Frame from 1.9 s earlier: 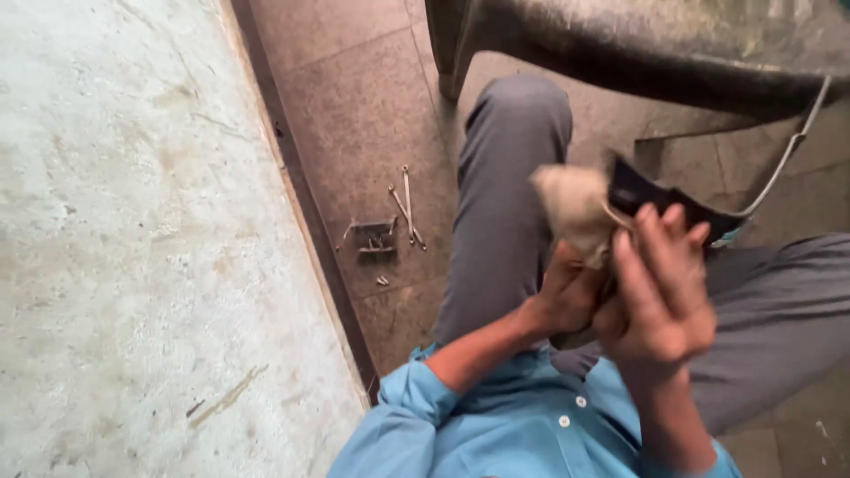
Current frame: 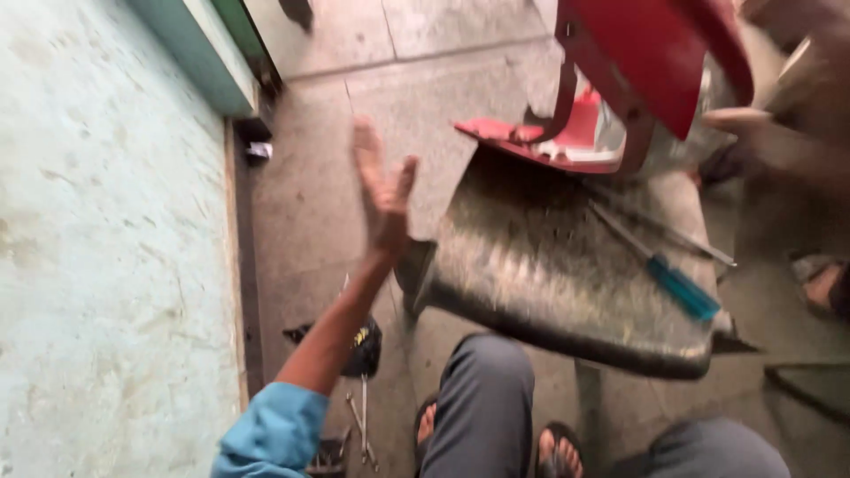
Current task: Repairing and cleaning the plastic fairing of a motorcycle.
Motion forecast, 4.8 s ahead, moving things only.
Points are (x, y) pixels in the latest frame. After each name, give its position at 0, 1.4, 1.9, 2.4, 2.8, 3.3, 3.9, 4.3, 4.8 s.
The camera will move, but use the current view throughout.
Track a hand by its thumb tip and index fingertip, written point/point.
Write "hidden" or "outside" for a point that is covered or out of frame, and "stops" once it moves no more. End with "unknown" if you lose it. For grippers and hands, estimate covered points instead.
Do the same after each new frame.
red motorcycle headlight fairing: (631, 82) (736, 204) (661, 405) (660, 452) (651, 441) (647, 437) (642, 434) (621, 425) (665, 352)
beige cleaning rag: (784, 186) hidden outside outside (697, 407) outside (683, 476) (748, 464) (750, 409)
left hand: (412, 166)/(359, 130) (539, 183)/(528, 141) (540, 402)/(523, 357) (601, 455)/(559, 412) (612, 445)/(577, 405) (605, 428)/(574, 395) (609, 422)/(580, 390) (560, 400)/(545, 378) (531, 314)/(525, 272)

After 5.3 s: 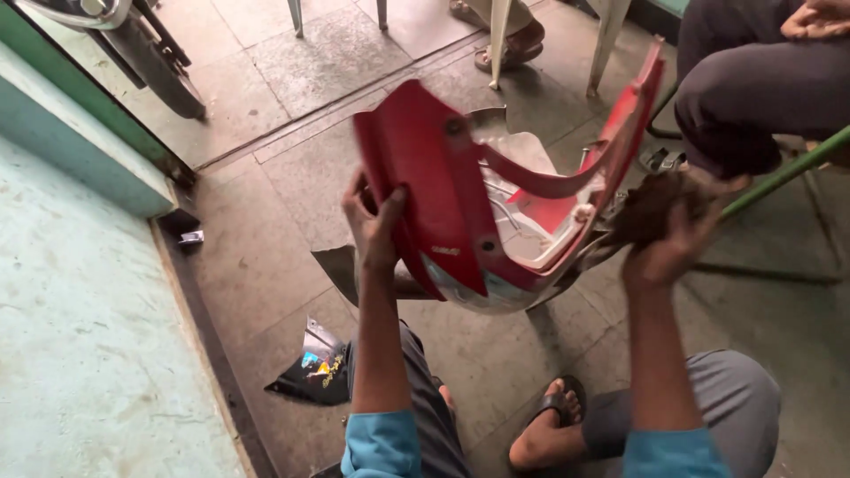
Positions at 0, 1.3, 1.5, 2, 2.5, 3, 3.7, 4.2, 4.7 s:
red motorcycle headlight fairing: (498, 212) (497, 211) (501, 211) (490, 205) (489, 220) (490, 222) (491, 238) (491, 243) (520, 231)
beige cleaning rag: (657, 210) (621, 126) (600, 245) (591, 219) (648, 118) (659, 241) (679, 131) (672, 136) (696, 126)
left hand: (399, 187)/(391, 163) (411, 105)/(367, 139) (411, 109)/(371, 140) (405, 111)/(364, 134) (406, 117)/(367, 145) (404, 129)/(366, 146) (372, 155)/(346, 156) (367, 156)/(342, 162) (498, 145)/(450, 79)
right hand: (672, 197)/(699, 175) (625, 126)/(632, 119) (599, 238)/(608, 230) (595, 212)/(606, 194) (672, 114)/(674, 87) (683, 177)/(661, 193) (629, 141)/(639, 94) (622, 133)/(629, 105) (629, 158)/(652, 84)

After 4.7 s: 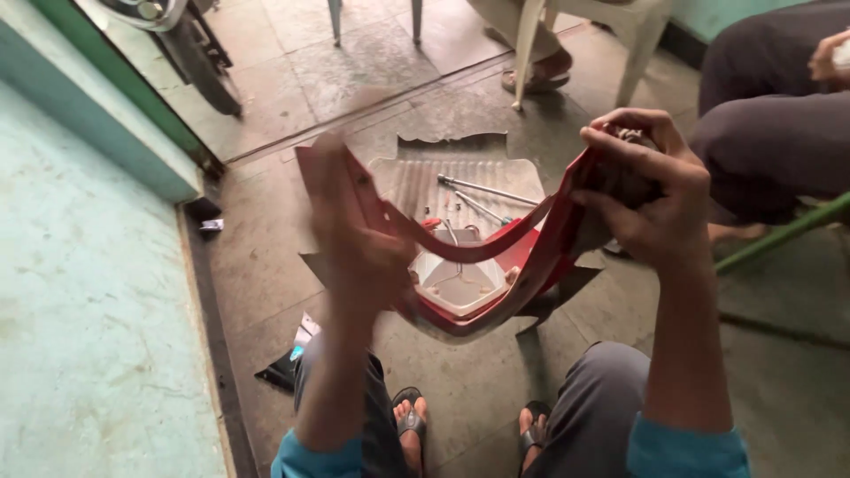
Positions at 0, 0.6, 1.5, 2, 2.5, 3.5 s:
red motorcycle headlight fairing: (458, 259) (430, 237) (417, 223) (414, 231) (474, 267) (450, 254)
beige cleaning rag: (624, 173) (611, 158) (609, 153) (606, 146) (585, 222) (559, 246)
left hand: (423, 181)/(372, 120) (552, 166)/(549, 123) (557, 146)/(564, 122) (555, 142)/(557, 116) (557, 198)/(513, 204) (515, 215)/(487, 184)
right hand: (566, 197)/(581, 130) (556, 178)/(582, 117) (560, 173)/(582, 116) (586, 150)/(589, 103) (573, 218)/(597, 211) (547, 249)/(560, 231)

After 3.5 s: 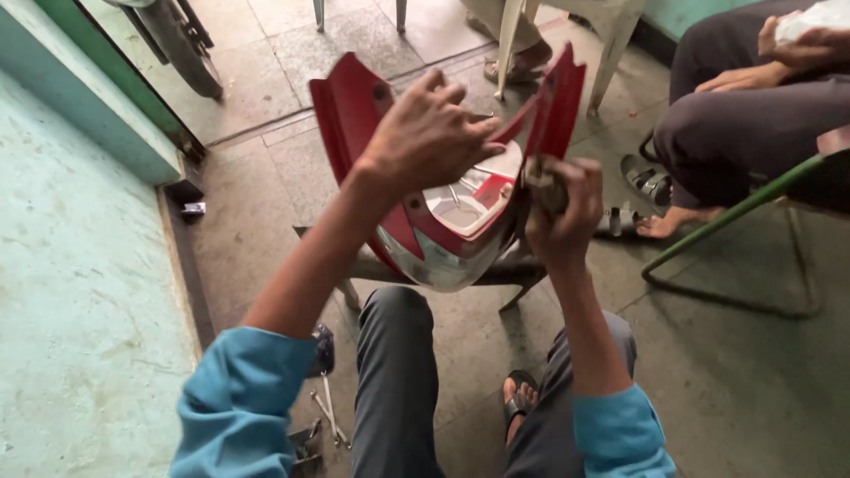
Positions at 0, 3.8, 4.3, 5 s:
red motorcycle headlight fairing: (449, 193) hidden (478, 228) (473, 223)
black visor with stickers: (323, 352) (345, 365) (323, 374) (520, 266)
beige cleaning rag: (545, 189) hidden (550, 397) (550, 397)
left hand: (507, 153)/(482, 130) (329, 348)/(309, 343) (296, 338)/(278, 357) (522, 249)/(489, 212)

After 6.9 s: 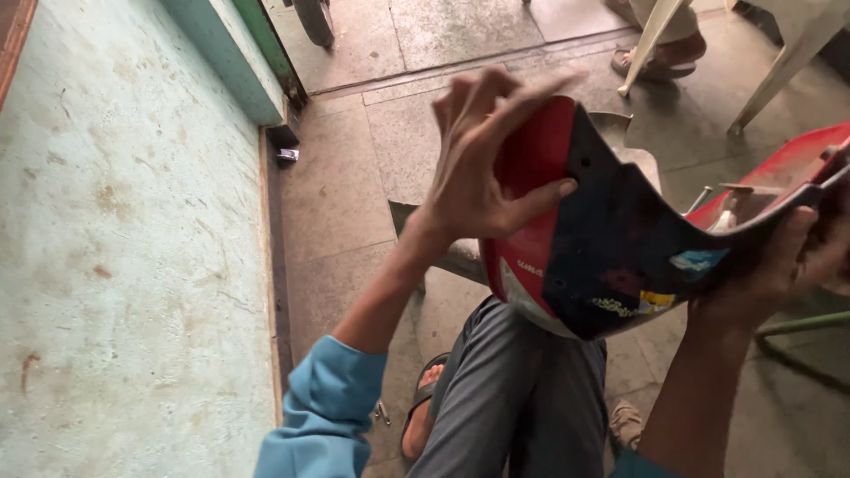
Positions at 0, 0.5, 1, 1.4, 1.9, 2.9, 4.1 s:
red motorcycle headlight fairing: (584, 219) (548, 220) (533, 225) (542, 234) (531, 240) (518, 252) (543, 238)
black visor with stickers: (644, 252) (633, 243) (603, 225) (606, 255) (602, 255) (581, 268) (591, 252)
left hand: (573, 192)/(555, 85) (585, 172)/(586, 142) (597, 154)/(607, 113) (577, 182)/(604, 159) (575, 183)/(584, 141) (566, 199)/(572, 171) (577, 171)/(612, 130)
right hand: (801, 212)/(823, 174) (792, 213)/(760, 201) (637, 216)/(687, 178) (629, 229)/(657, 189) (668, 241)/(671, 208) (580, 206)/(596, 187) (586, 199)/(604, 167)

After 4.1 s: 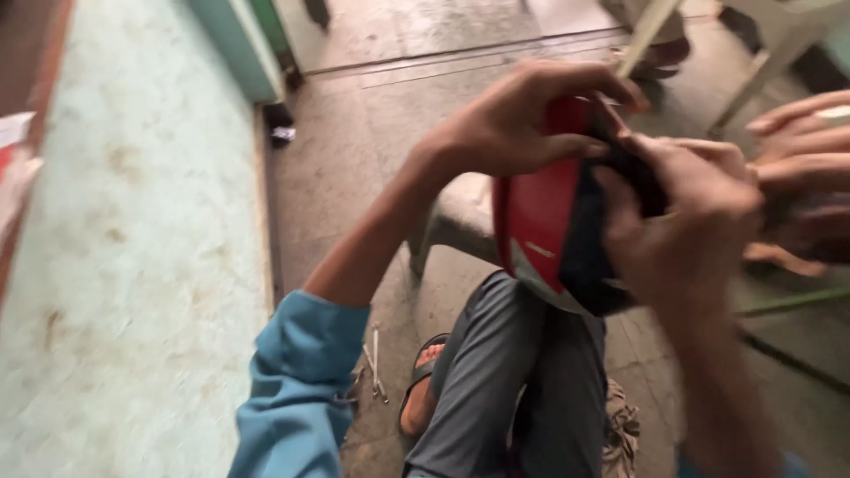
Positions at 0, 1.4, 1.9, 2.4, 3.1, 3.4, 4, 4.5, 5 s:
red motorcycle headlight fairing: (558, 212) (588, 212) (593, 213) (591, 187) (600, 200) (593, 193) (576, 188) (606, 188) (581, 180)
black visor with stickers: (604, 226) (664, 218) (670, 223) (643, 228) (636, 222) (623, 213) (604, 207) (612, 194) (583, 193)
right hand: (602, 175)/(620, 145) (641, 294)/(691, 274) (607, 290)/(695, 285) (622, 297)/(692, 284) (836, 120)/outside (824, 116)/outside (799, 91)/(802, 85) (803, 109)/(839, 57) (656, 222)/(718, 151)

